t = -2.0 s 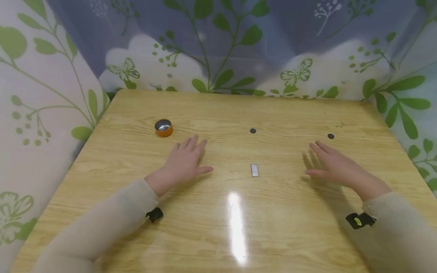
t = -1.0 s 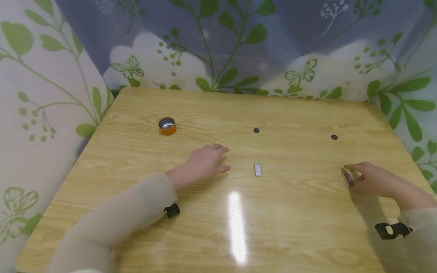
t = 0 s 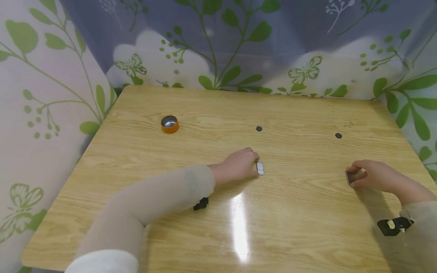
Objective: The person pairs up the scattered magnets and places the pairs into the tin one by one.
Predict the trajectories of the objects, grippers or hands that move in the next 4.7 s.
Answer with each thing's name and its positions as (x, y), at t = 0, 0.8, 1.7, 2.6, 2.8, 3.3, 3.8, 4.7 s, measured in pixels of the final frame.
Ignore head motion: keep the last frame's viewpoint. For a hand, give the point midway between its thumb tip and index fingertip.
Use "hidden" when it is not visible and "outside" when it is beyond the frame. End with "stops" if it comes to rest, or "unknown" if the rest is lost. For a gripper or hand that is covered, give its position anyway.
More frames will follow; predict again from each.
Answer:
silver rectangular magnet: (260, 168) (260, 169) (261, 169) (268, 171) (270, 171) (274, 173) (275, 173) (279, 174)
silver rectangular magnet: (350, 177) (346, 176) (342, 175) (337, 175) (337, 175) (335, 175) (332, 176) (326, 176)
left hand: (256, 167) (258, 169) (258, 169) (265, 172) (266, 172) (270, 172) (271, 173) (274, 174)
right hand: (342, 177) (339, 176) (336, 174) (331, 174) (331, 174) (329, 174) (325, 174) (320, 176)

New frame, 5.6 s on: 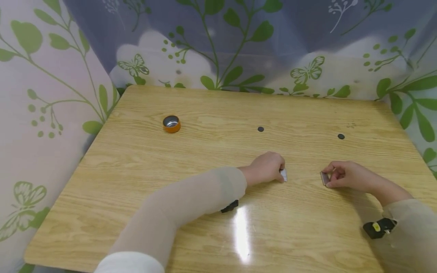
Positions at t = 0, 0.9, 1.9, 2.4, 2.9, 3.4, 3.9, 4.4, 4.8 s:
silver rectangular magnet: (284, 175) (288, 176) (295, 178) (298, 179) (301, 180) (304, 180) (308, 180) stops
silver rectangular magnet: (325, 178) (322, 178) (321, 179) (319, 180) (317, 180) stops
left hand: (280, 175) (283, 176) (289, 178) (292, 179) (294, 180) (297, 180) (301, 180) stops
right hand: (319, 177) (317, 177) (316, 178) (314, 178) (312, 179) (312, 179) stops

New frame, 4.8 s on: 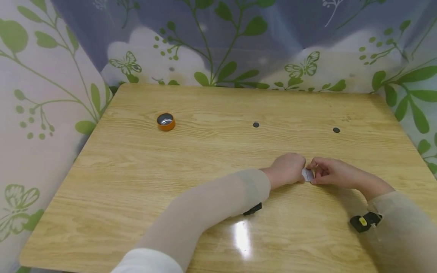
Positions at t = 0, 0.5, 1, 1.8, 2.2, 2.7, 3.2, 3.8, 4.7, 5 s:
left hand: (298, 175) (297, 173) (274, 156) (235, 146) (210, 143) (185, 141) (165, 135) (166, 120) (171, 123) (171, 125)

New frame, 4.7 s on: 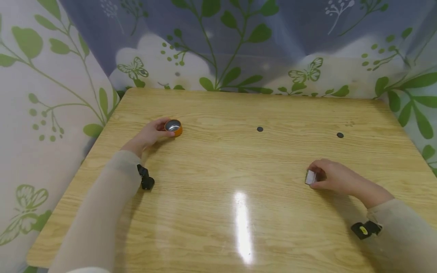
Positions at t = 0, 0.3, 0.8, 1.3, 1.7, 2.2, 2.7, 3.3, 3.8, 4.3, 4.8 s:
silver rectangular magnet: (309, 177) (313, 183) (313, 178) (305, 169) (296, 164) (282, 157) (273, 152) (258, 148) (245, 142) (235, 139) (222, 137)
silver rectangular magnet: (313, 177) (314, 178) (309, 172) (303, 163) (294, 157) (280, 150) (271, 145) (258, 141) (244, 136) (234, 133) (222, 131)
right hand: (305, 177) (306, 175) (308, 169) (304, 160) (295, 155) (282, 149) (274, 146) (262, 141) (249, 136) (240, 134) (227, 132)

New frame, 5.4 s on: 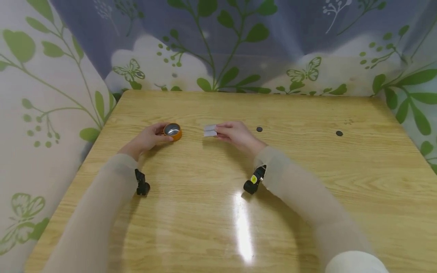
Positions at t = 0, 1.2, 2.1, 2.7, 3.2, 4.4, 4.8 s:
silver rectangular magnet: (210, 133) (186, 129) (177, 131) stops
silver rectangular magnet: (210, 127) (186, 123) (178, 125) stops
right hand: (216, 129) (192, 124) (184, 126) (181, 127) (183, 128) (216, 136) (228, 141)

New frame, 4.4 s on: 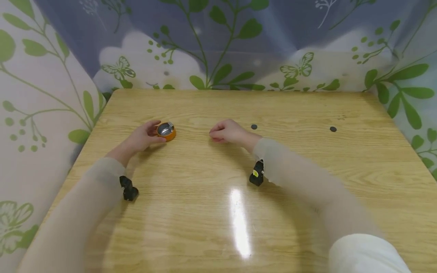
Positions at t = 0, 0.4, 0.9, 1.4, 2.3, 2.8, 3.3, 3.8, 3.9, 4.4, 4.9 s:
black round magnet: (333, 129) (333, 129) (333, 129) (333, 129) (333, 129) (333, 129) (333, 129) (333, 129) (333, 129) (329, 130) (314, 132)
left hand: (166, 130) (163, 133) (164, 139) (176, 140) (209, 135) (228, 131) (246, 126) (250, 126) (250, 126) (254, 128) (260, 130)
right hand: (211, 135) (223, 139) (239, 141) (254, 142) (286, 140) (306, 136) (326, 131) (328, 131) (327, 131) (324, 132) (310, 134)

